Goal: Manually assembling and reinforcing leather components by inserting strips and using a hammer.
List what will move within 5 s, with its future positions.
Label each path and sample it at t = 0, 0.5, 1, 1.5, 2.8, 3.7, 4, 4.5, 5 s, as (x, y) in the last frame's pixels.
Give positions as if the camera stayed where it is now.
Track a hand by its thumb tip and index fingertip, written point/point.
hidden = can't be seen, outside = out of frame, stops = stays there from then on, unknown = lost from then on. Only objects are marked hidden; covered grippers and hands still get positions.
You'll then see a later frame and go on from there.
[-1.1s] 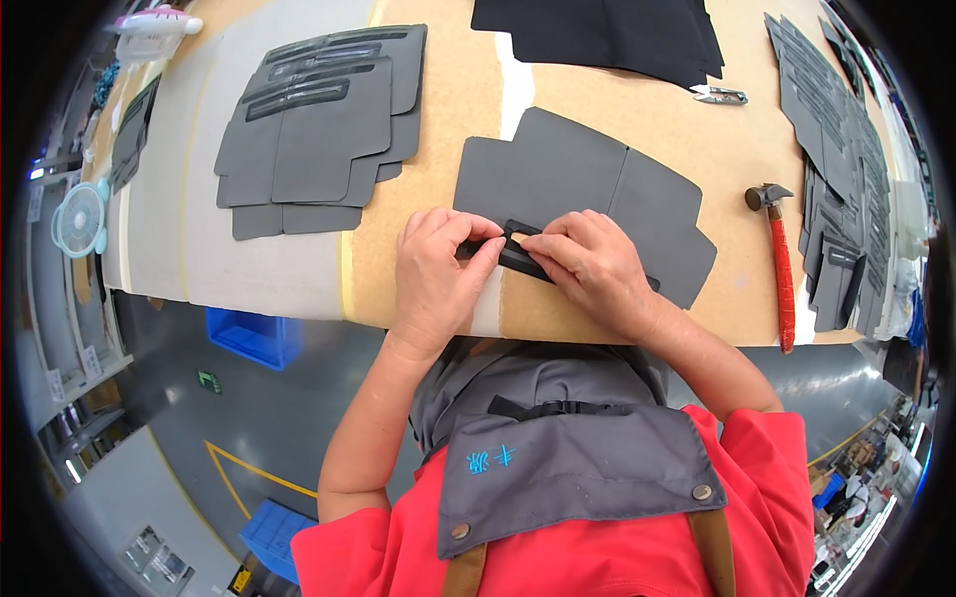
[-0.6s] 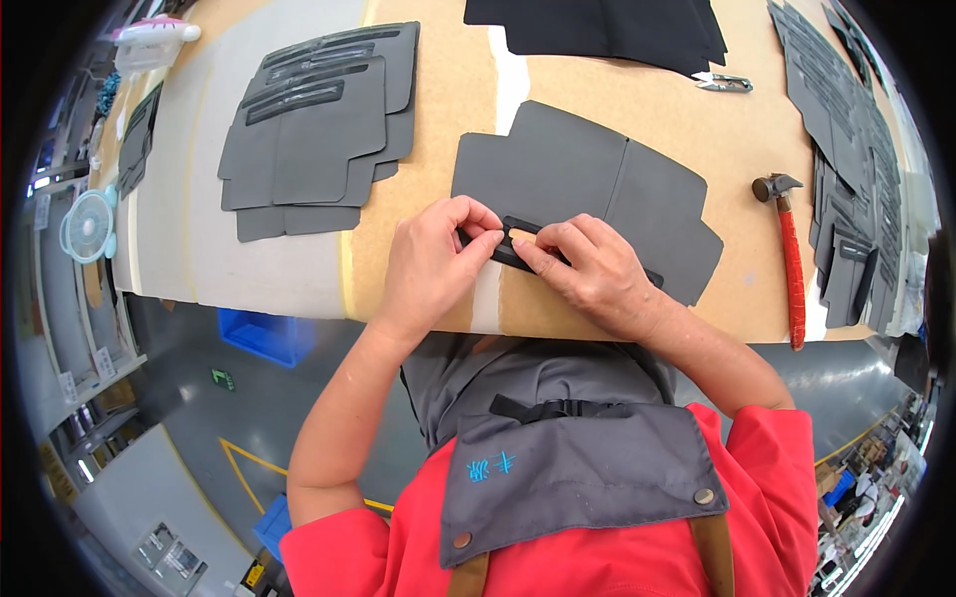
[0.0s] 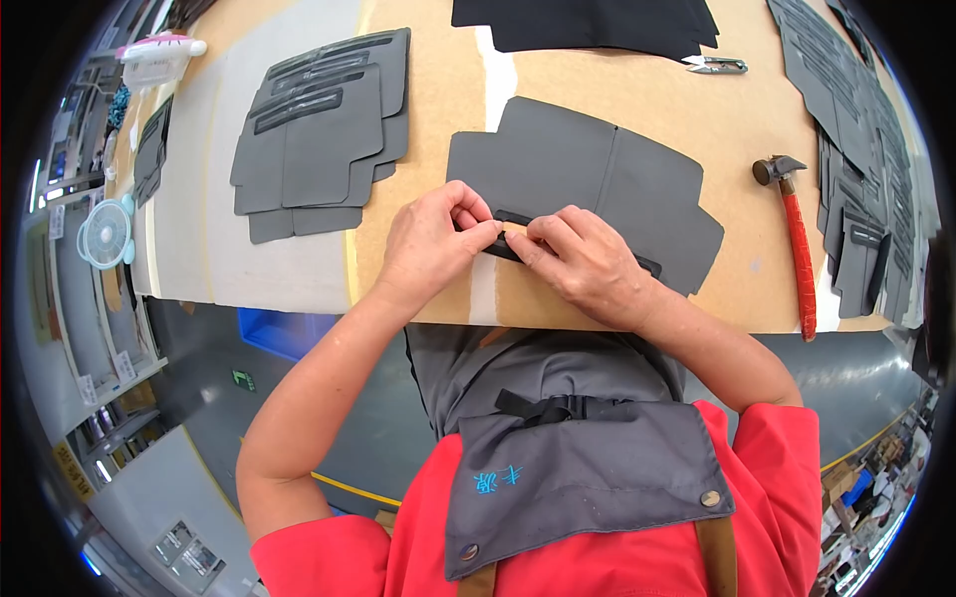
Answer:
left hand: (492, 228)/(476, 225) (489, 230)/(473, 227) (485, 244)/(485, 225) (485, 262)/(506, 233) (497, 279)/(528, 240) (489, 272)/(534, 241) (508, 284)/(544, 247) (526, 293)/(554, 253) (532, 300)/(563, 260)
right hand: (544, 261)/(523, 233) (543, 265)/(523, 234) (548, 261)/(516, 229) (567, 261)/(538, 236) (579, 272)/(567, 253) (597, 268)/(572, 249) (597, 271)/(572, 249) (599, 274)/(586, 261) (611, 284)/(588, 266)

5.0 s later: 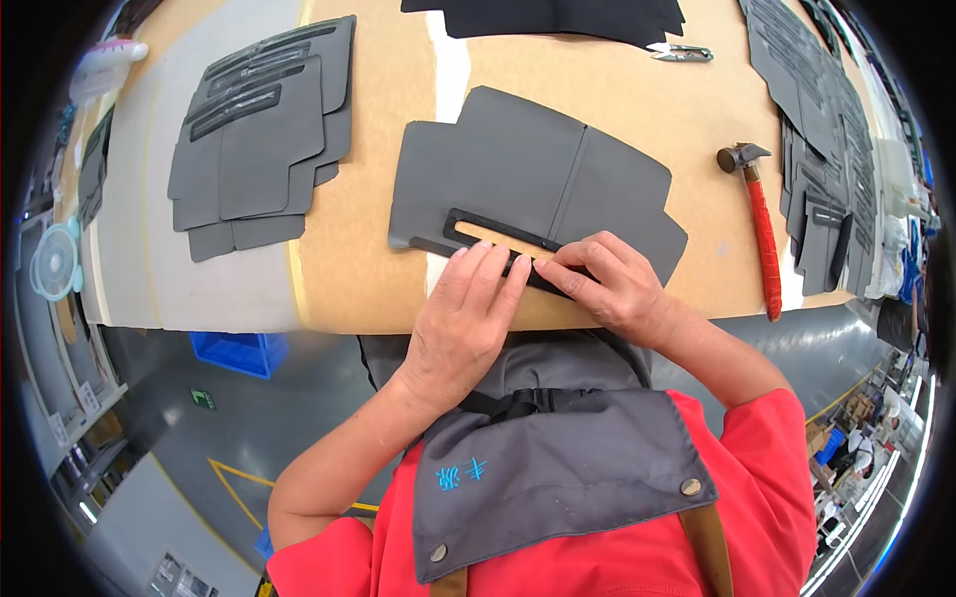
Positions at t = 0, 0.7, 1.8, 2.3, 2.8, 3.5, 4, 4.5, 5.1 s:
left hand: (491, 299)/(522, 256) (496, 303)/(527, 261) (486, 307)/(539, 269) (504, 308)/(542, 266) (520, 314)/(555, 272) (542, 325)/(572, 286) (543, 327)/(573, 291) (508, 301)/(531, 263) (517, 298)/(522, 253)
right hand: (572, 277)/(548, 261) (574, 291)/(553, 266) (582, 289)/(566, 275) (585, 287)/(570, 273) (590, 295)/(585, 281) (612, 308)/(597, 293) (602, 313)/(598, 295) (596, 326)/(593, 295) (738, 230)/(760, 211)

